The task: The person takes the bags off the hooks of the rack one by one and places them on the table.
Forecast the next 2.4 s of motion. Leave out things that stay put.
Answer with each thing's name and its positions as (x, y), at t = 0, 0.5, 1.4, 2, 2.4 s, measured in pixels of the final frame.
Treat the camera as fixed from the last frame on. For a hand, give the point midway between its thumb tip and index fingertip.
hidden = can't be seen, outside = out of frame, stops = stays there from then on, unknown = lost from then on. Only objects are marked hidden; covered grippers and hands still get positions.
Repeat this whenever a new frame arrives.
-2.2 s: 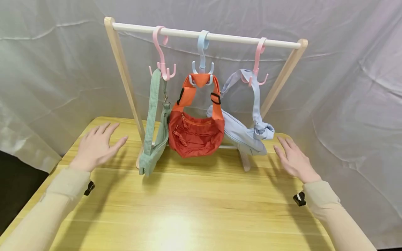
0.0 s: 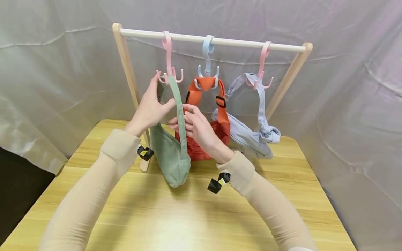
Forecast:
left hand: (168, 84) (163, 85) (161, 82) (159, 77) (162, 77)
right hand: (183, 109) (186, 103) (175, 82) (174, 77) (176, 79)

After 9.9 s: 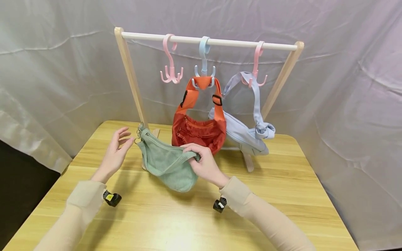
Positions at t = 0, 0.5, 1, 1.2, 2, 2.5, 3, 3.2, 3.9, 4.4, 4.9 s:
green shoulder bag: (168, 164) (164, 159) (163, 165) (162, 164) (158, 162) (157, 162) (149, 174) (144, 177) (135, 185) (131, 185) (129, 187)
left hand: (132, 132) (133, 131) (138, 141) (138, 140) (130, 138) (129, 138) (126, 144) (124, 147) (117, 154) (114, 158) (110, 163)
right hand: (186, 156) (189, 158) (189, 158) (188, 155) (190, 144) (186, 147) (178, 156) (175, 159) (166, 166) (163, 166) (159, 169)

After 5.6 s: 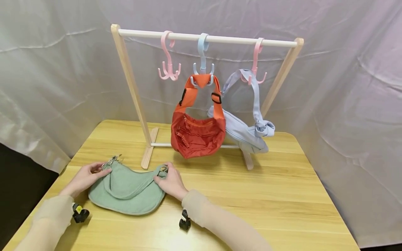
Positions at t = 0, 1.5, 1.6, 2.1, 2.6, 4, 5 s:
left hand: (111, 167) (105, 167) (105, 167) (103, 166) (101, 166) (154, 112) (192, 88)
right hand: (159, 171) (156, 176) (156, 175) (156, 174) (157, 174) (187, 132) (214, 84)

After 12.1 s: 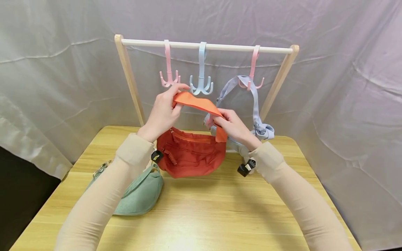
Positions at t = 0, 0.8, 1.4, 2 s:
red bag with orange strap: (191, 153) (191, 160) (192, 161) (198, 162)
left hand: (187, 94) (175, 106) (186, 128) (189, 148)
right hand: (211, 118) (217, 131) (224, 122) (228, 118)

